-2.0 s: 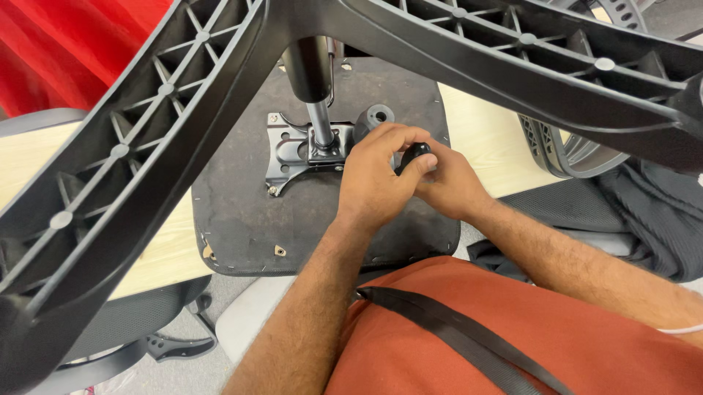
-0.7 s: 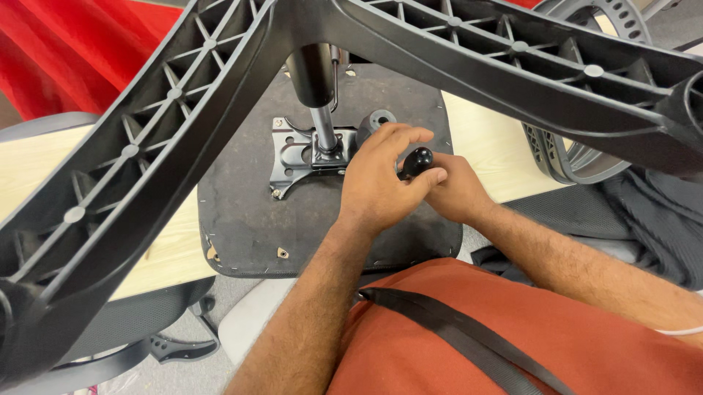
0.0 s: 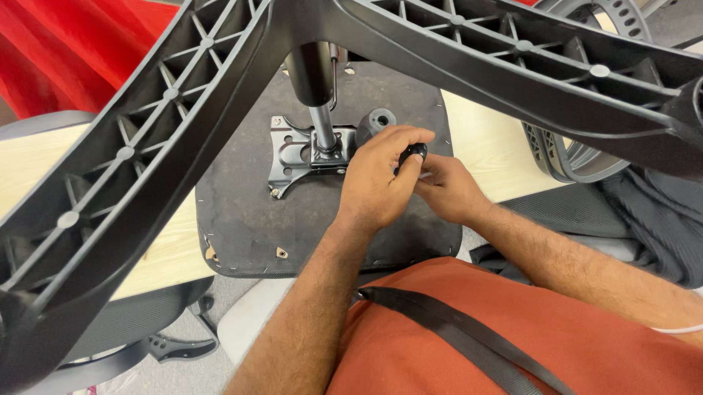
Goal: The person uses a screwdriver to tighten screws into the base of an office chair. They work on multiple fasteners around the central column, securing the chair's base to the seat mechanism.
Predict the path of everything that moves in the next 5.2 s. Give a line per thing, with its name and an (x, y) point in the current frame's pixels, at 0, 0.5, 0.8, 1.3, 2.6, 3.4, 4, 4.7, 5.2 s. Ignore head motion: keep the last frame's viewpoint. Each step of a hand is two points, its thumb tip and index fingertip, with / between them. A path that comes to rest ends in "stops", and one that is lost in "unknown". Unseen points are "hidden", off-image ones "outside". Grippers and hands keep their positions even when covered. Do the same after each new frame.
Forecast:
left hand: (419, 156)/(427, 135) (428, 163)/(424, 139) (414, 157)/(426, 133) (435, 169)/(424, 149) (424, 160)/(427, 132) (420, 157)/(427, 135) (425, 160)/(422, 141) (432, 166)/(424, 144) (431, 167)/(428, 138)
right hand: (406, 179)/(403, 170) (411, 180)/(410, 156) (407, 180)/(402, 170) (410, 180)/(410, 156) (408, 181)/(405, 173) (407, 181)/(405, 172) (410, 181)/(406, 153) (412, 177)/(409, 143) (413, 180)/(405, 167)

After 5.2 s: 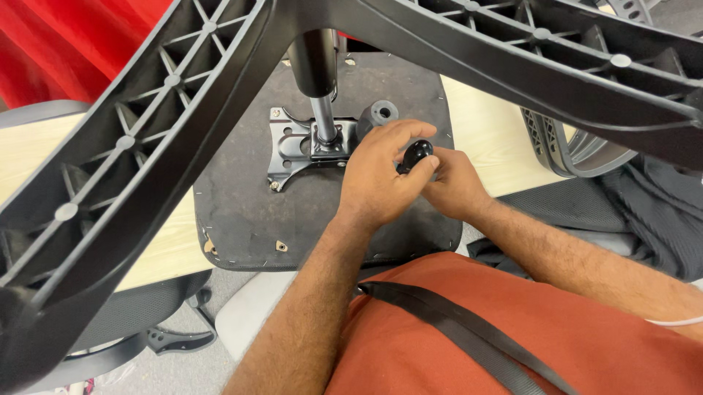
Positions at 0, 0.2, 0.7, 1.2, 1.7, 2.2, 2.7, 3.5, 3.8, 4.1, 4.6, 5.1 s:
left hand: (432, 161)/(429, 132) (438, 172)/(424, 146) (417, 153)/(428, 130) (427, 163)/(433, 139) (435, 171)/(426, 137) (413, 159)/(429, 136) (430, 170)/(427, 141) (426, 165)/(424, 139) (427, 164)/(428, 126) (433, 171)/(416, 147) (423, 167)/(420, 133) (421, 163)/(420, 141)

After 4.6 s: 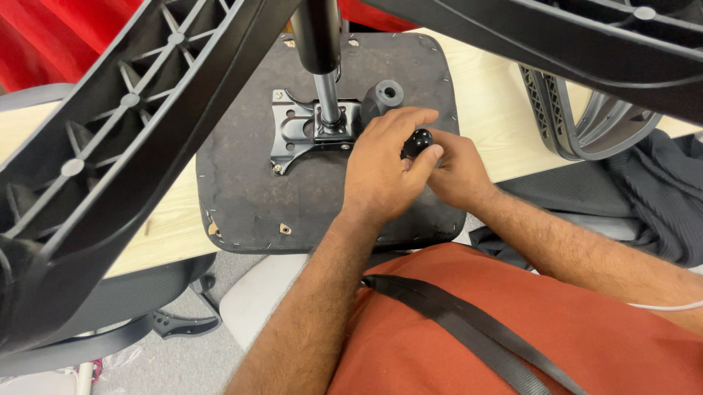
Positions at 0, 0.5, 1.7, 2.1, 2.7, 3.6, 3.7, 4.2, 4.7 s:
left hand: (432, 150)/(429, 116) (430, 147)/(429, 124) (445, 164)/(430, 136) (438, 156)/(432, 125) (437, 159)/(429, 138) (427, 139)/(431, 111) (425, 138)/(434, 110) (438, 148)/(429, 121) (441, 150)/(432, 112)
right hand: (409, 161)/(409, 147) (415, 166)/(414, 135) (409, 165)/(411, 143) (408, 164)/(411, 155) (404, 163)/(410, 138) (416, 159)/(410, 131) (415, 152)/(408, 136) (418, 159)/(417, 138) (416, 161)/(417, 149)

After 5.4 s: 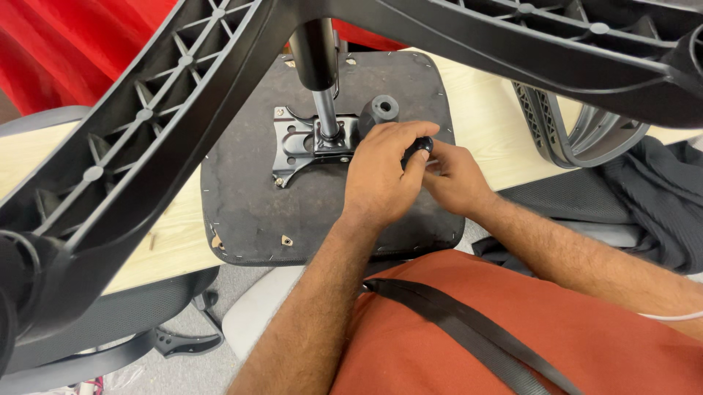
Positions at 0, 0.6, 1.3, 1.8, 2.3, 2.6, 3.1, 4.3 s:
black-handled screwdriver: (416, 149) (420, 140) (423, 145) (419, 145) (423, 136) (416, 149) (414, 134) (418, 142)
left hand: (425, 150)/(433, 129) (425, 147)/(430, 122) (433, 146)/(432, 128) (439, 154)/(425, 123) (418, 139)/(430, 113) (438, 156)/(424, 124) (420, 142)/(419, 111) (424, 170)/(409, 144)
right hand: (412, 168)/(406, 154) (413, 165)/(409, 144) (415, 167)/(414, 146) (416, 160)/(414, 151) (412, 161)/(404, 148) (414, 162)/(414, 156) (413, 151)/(418, 113) (413, 154)/(425, 126)

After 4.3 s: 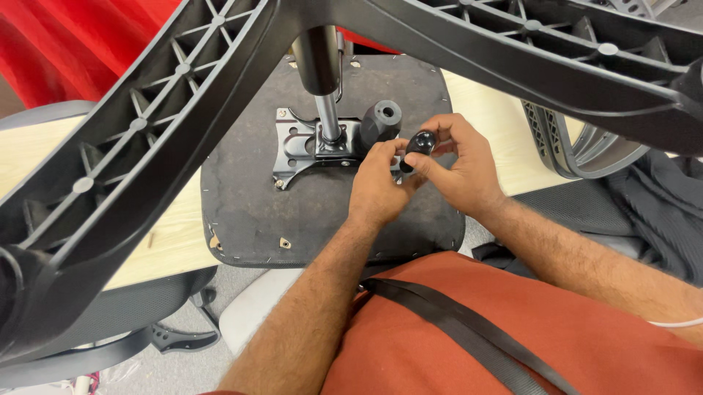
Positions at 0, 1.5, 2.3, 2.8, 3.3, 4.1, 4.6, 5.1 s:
left hand: (423, 176)/(409, 150) (409, 171)/(407, 139) (410, 174)/(408, 145) (416, 174)/(409, 156) stops
right hand: (412, 160)/(424, 133) (411, 167)/(409, 123) (416, 166)/(411, 123) (397, 179)/(409, 130) (411, 164)/(408, 125) (412, 159)/(411, 129) (410, 167)/(416, 121) (412, 161)/(419, 133)

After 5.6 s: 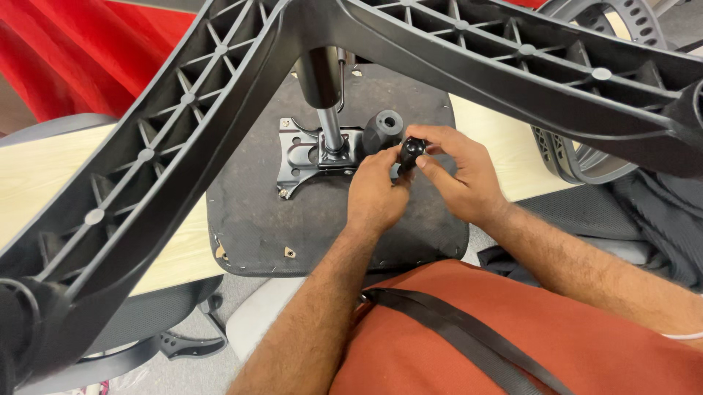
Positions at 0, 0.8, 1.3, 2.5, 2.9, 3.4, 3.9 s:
black-handled screwdriver: (410, 153) (418, 158) (418, 164) (411, 162) (411, 160) (415, 166) (409, 158)
right hand: (419, 162)/(409, 132) (416, 169)/(412, 141) (401, 189)/(417, 146) (412, 173)/(409, 145) (409, 182)/(412, 138) (404, 183)/(410, 152) (418, 165)/(408, 137)

